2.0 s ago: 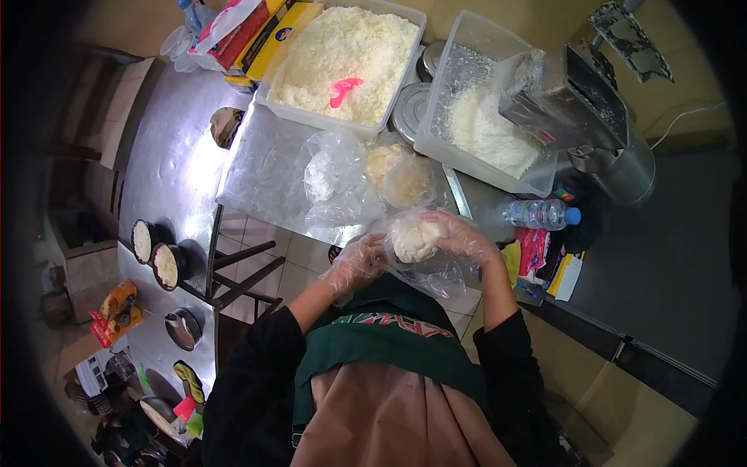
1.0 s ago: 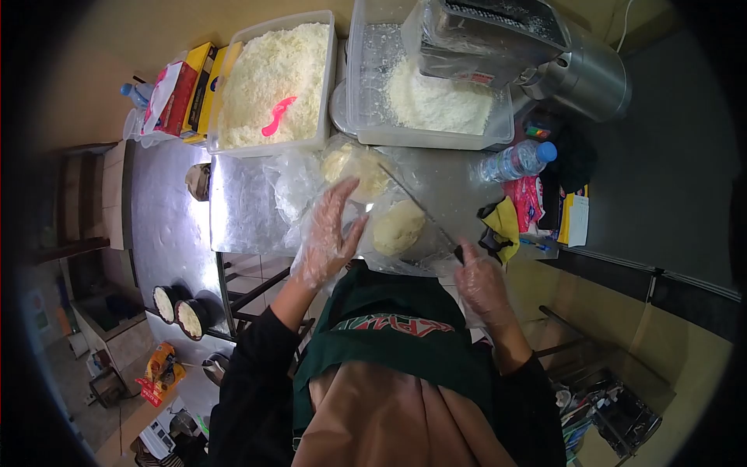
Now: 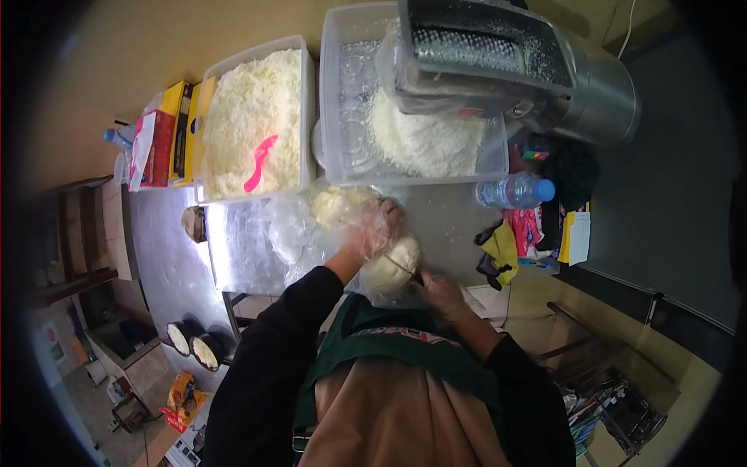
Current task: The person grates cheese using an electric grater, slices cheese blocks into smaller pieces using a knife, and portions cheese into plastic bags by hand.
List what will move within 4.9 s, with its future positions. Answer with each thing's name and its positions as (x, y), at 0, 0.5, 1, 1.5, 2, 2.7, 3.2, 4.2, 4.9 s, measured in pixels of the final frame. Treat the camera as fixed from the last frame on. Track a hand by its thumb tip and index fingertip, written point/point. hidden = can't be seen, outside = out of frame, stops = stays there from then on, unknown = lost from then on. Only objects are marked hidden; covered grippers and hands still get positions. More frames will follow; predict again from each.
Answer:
black-handled knife: (402, 267) (399, 271) (431, 231) (441, 233) (451, 236) stops
clear plastic cheese bag: (391, 277) (391, 277) (392, 264) (404, 266) (404, 265) (406, 257) (408, 249) stops
white cheese block: (392, 265) (392, 265) (391, 258) (392, 262) (393, 264) (387, 251) stops
rounded white cheese chunk: hidden hidden (399, 254) (399, 254) (393, 255) (455, 290) (510, 40) (509, 56) hidden
left hand: (398, 228)/(398, 219) (384, 229)/(387, 217) (393, 307)/(398, 277) (385, 297)/(391, 277) (384, 295)/(388, 277) (360, 317)/(341, 296) (330, 322)/(309, 306) (316, 310)/(260, 286) unknown
right hand: (410, 286)/(422, 275) (412, 291)/(420, 276) (452, 258)/(464, 251) (406, 269)/(407, 236) (393, 262)/(394, 236) (473, 253)/(456, 163) (506, 51)/(450, 8) unknown

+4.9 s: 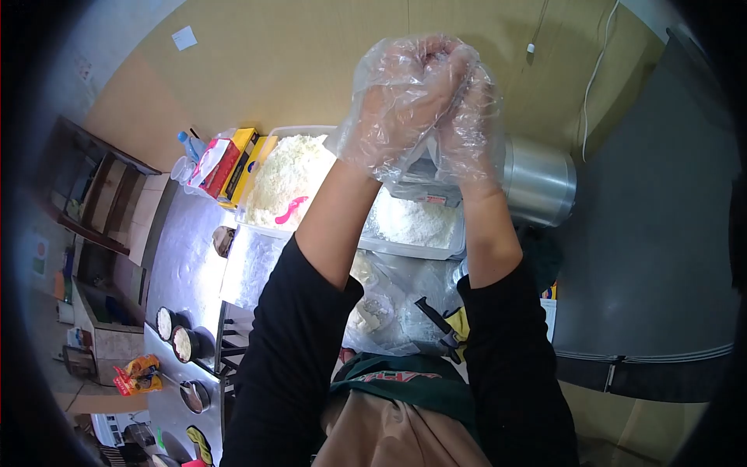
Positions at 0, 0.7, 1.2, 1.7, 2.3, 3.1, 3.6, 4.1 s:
left hand: (464, 65)/(457, 58) (468, 65)/(456, 55) (469, 101)/(458, 89) (466, 126)/(459, 116) (453, 150)/(457, 142) (446, 185)/(450, 176) (446, 184)/(449, 168) (291, 274)/(290, 249)
right hand: (426, 71)/(428, 51) (424, 75)/(431, 51) (420, 102)/(427, 88) (423, 124)/(426, 111) (425, 162)/(442, 121) (419, 184)/(401, 164) (427, 174)/(407, 151) (422, 158)/(415, 175)

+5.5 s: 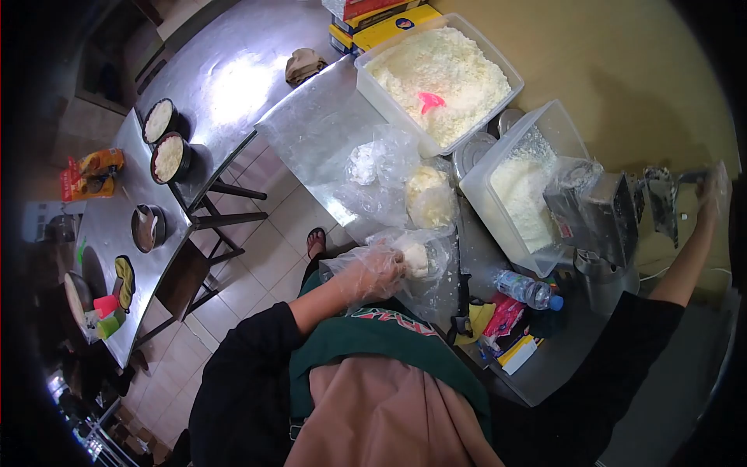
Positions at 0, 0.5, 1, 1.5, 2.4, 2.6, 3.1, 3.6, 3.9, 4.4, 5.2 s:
black-handled knife: (462, 278) (462, 278) (461, 274) (467, 281) (426, 284) (421, 282) (403, 271) (429, 259) (463, 270) (468, 285) (468, 285)
clear plastic cheese bag: (423, 272) (420, 270) (419, 273) (423, 272) (467, 283) (467, 283) (467, 283) (467, 283) (449, 278) (435, 275) (442, 282)
white cheese block: (413, 258) (410, 258) (410, 262) (427, 269) (440, 270) (440, 270) (440, 270) (440, 270) (428, 268) (419, 262) (412, 257)
rectangular white cheese slice: hidden hidden hidden hidden hidden hidden hidden hidden (442, 268) (433, 261) (511, 273)
left hand: (398, 285)/(401, 276) (395, 272)/(400, 252) (396, 263)/(428, 257) (418, 289)/(431, 256) (470, 258)/(474, 252) (464, 256)/(469, 251) (448, 242)/(456, 239) (415, 254)/(433, 227) (413, 282)/(433, 255) (412, 275)/(428, 247) (422, 270)/(430, 231)
right hand: (712, 163)/(715, 162) (694, 238)/(701, 212) (465, 297)/(475, 276) (464, 314)/(474, 300) (409, 310)/(416, 315) (402, 306)/(409, 312) (394, 290)/(402, 294) (418, 306)/(427, 309) (457, 296)/(467, 294) (428, 272)/(446, 254) (536, 297)/(535, 268)

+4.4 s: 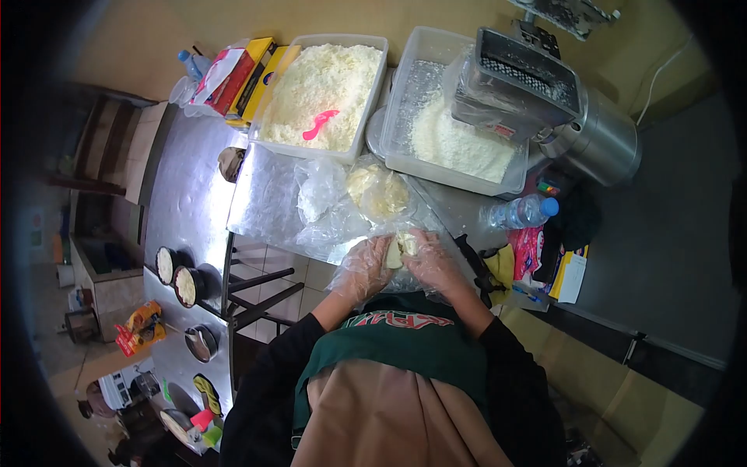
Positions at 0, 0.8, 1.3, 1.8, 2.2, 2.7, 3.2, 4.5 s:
grater press lever with metal plate: (563, 12) (563, 12) (563, 12) outside (546, 57) hidden hidden hidden
rectangular white cheese slice: (409, 244) (464, 212) (526, 76) (522, 91) hidden hidden hidden hidden
left hand: (392, 268)/(390, 236) (376, 262)/(358, 227) (362, 264)/(340, 233) (348, 267)/(327, 235) (391, 183)/(375, 113) (646, 50)/(629, 25) (621, 65)/(608, 46) (600, 120)/(605, 112)
right hand: (408, 256)/(417, 230) (478, 223)/(466, 195) (543, 52)/(521, 23) outside outside (584, 5)/outside (577, 20)/(575, 17) (544, 72)/(542, 61)

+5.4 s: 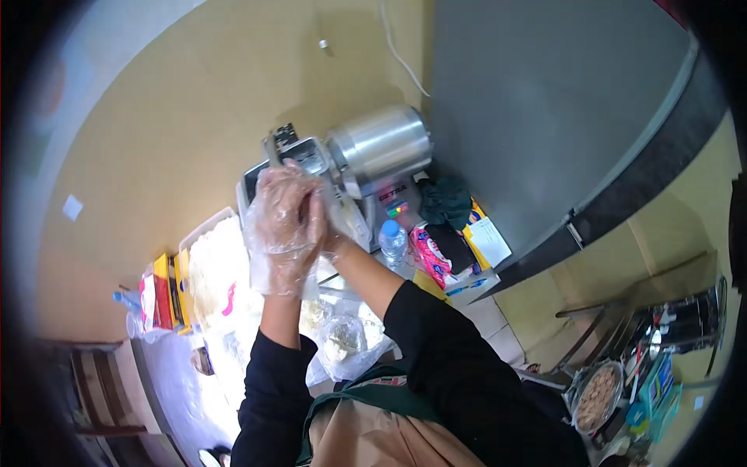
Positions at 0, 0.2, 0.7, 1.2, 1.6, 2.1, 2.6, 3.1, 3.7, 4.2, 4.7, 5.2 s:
grater press lever with metal plate: (277, 167) (277, 168) (282, 163) (277, 161) (284, 138) (287, 85) (253, 97) stops
clear plastic cheese bag: (348, 342) (348, 342) (348, 342) (348, 342) (348, 342) (348, 342) (348, 342) (346, 346) (346, 349) (327, 342) (276, 345) (299, 324)
white cheese block: (338, 343) (338, 343) (338, 343) (338, 343) (338, 343) (338, 343) (338, 343) (338, 350) (337, 334) (256, 179) (265, 190) (266, 191)
left hand: (310, 194)/(314, 184) (312, 192)/(314, 181) (239, 276)/(209, 247) (294, 388)/(272, 382) (306, 391)/(289, 386) (315, 394)/(298, 389) (334, 373)/(324, 374) (335, 368)/(333, 370) (324, 373)/(329, 371) (299, 376)/(302, 371) (249, 395)/(256, 378) (259, 374)/(263, 365)
right hand: (272, 211)/(261, 189) (292, 179)/(266, 185) (251, 173)/(250, 173) (268, 189)/(275, 196) (260, 85)/(259, 87) (246, 38)/(254, 40) (218, 199)/(202, 179) (346, 356)/(329, 345) (332, 338)/(329, 324) (259, 185)/(250, 165) (285, 181)/(277, 174) (301, 295)/(272, 262)

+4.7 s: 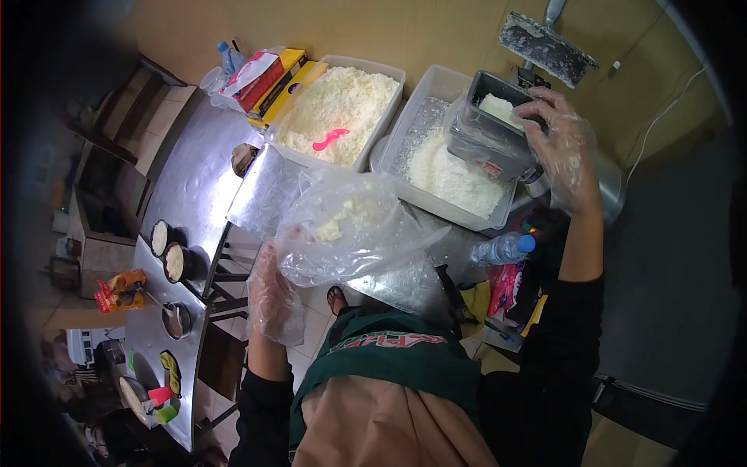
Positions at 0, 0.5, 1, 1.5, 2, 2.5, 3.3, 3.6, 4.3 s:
clear plastic cheese bag: (350, 230) (404, 244) (477, 95) (485, 64) (522, 62) (544, 78) (549, 88) (556, 97) (546, 95)
left hand: (273, 245)/(294, 233) (314, 245)/(323, 237) (362, 37)/(383, 37) outside/(466, 8) (488, 23)/outside (555, 2)/outside (540, 14)/(547, 7) (557, 34)/(566, 37) (551, 5)/(561, 15)
right hand: (528, 128)/(524, 113) (440, 226)/(442, 169) (518, 84)/(522, 56) (515, 113)/(537, 80) (562, 86)/(558, 81) (566, 108)/(568, 101) (566, 131)/(576, 119) (627, 131)/(585, 89) (591, 104)/(565, 82)

